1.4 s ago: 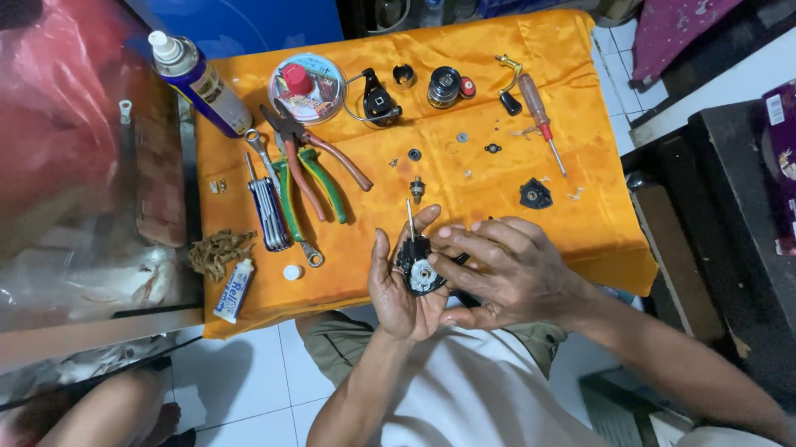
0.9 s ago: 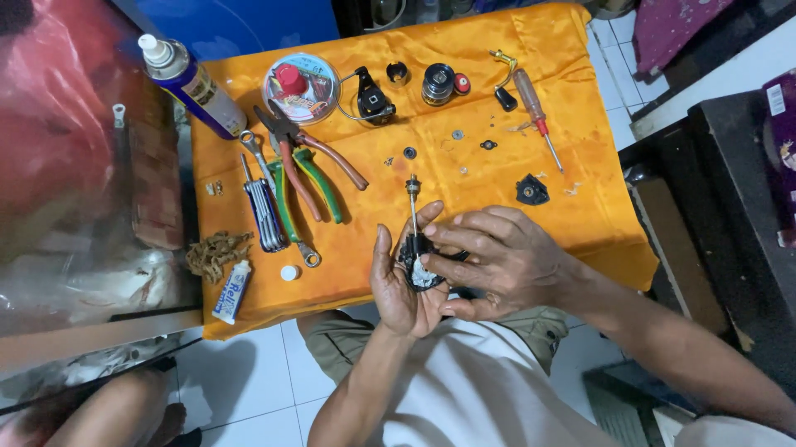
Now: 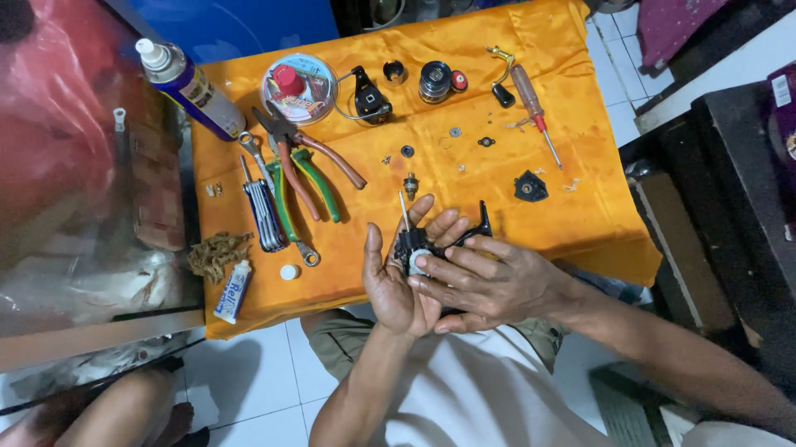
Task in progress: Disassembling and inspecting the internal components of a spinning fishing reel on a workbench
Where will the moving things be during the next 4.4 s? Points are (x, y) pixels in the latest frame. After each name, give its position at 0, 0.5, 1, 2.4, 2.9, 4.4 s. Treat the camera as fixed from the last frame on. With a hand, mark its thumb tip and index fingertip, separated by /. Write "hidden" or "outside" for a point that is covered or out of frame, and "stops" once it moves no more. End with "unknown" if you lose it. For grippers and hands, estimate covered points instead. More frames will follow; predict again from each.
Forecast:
black fishing reel body with silver gear: (419, 258) (420, 259) (422, 256) (429, 304) (388, 303) (382, 230)
left hand: (370, 230)/(428, 200) (370, 232)/(429, 200) (370, 229)/(431, 199) (380, 289)/(431, 268) (345, 295)/(384, 267) (346, 241)/(337, 202)
right hand: (430, 324)/(412, 281) (433, 330)/(416, 281) (435, 336)/(416, 283) (482, 302)/(501, 247) (461, 291)/(467, 238) (432, 222)/(437, 180)

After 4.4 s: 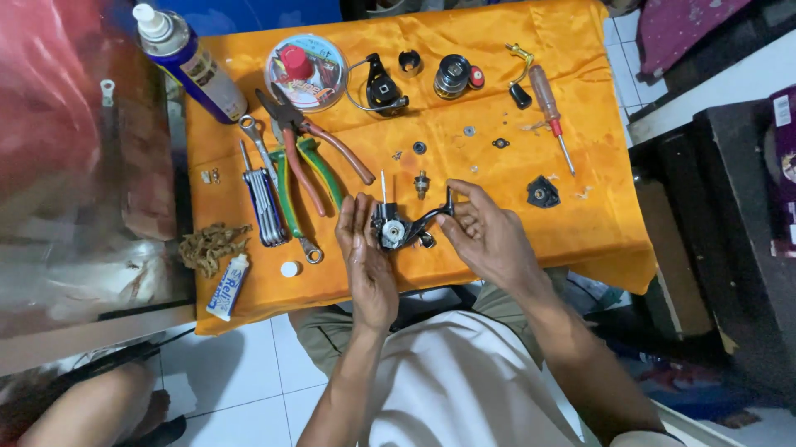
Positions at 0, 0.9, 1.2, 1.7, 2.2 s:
left hand: (357, 239)/(347, 197) (369, 276)/(346, 220) (330, 290)/(323, 245) (371, 296)/(361, 255) (231, 244)/(196, 222)
right hand: (445, 223)/(452, 180) (442, 222)/(450, 182) (449, 222)/(460, 182) (436, 248)/(442, 208) (445, 255)/(451, 213)

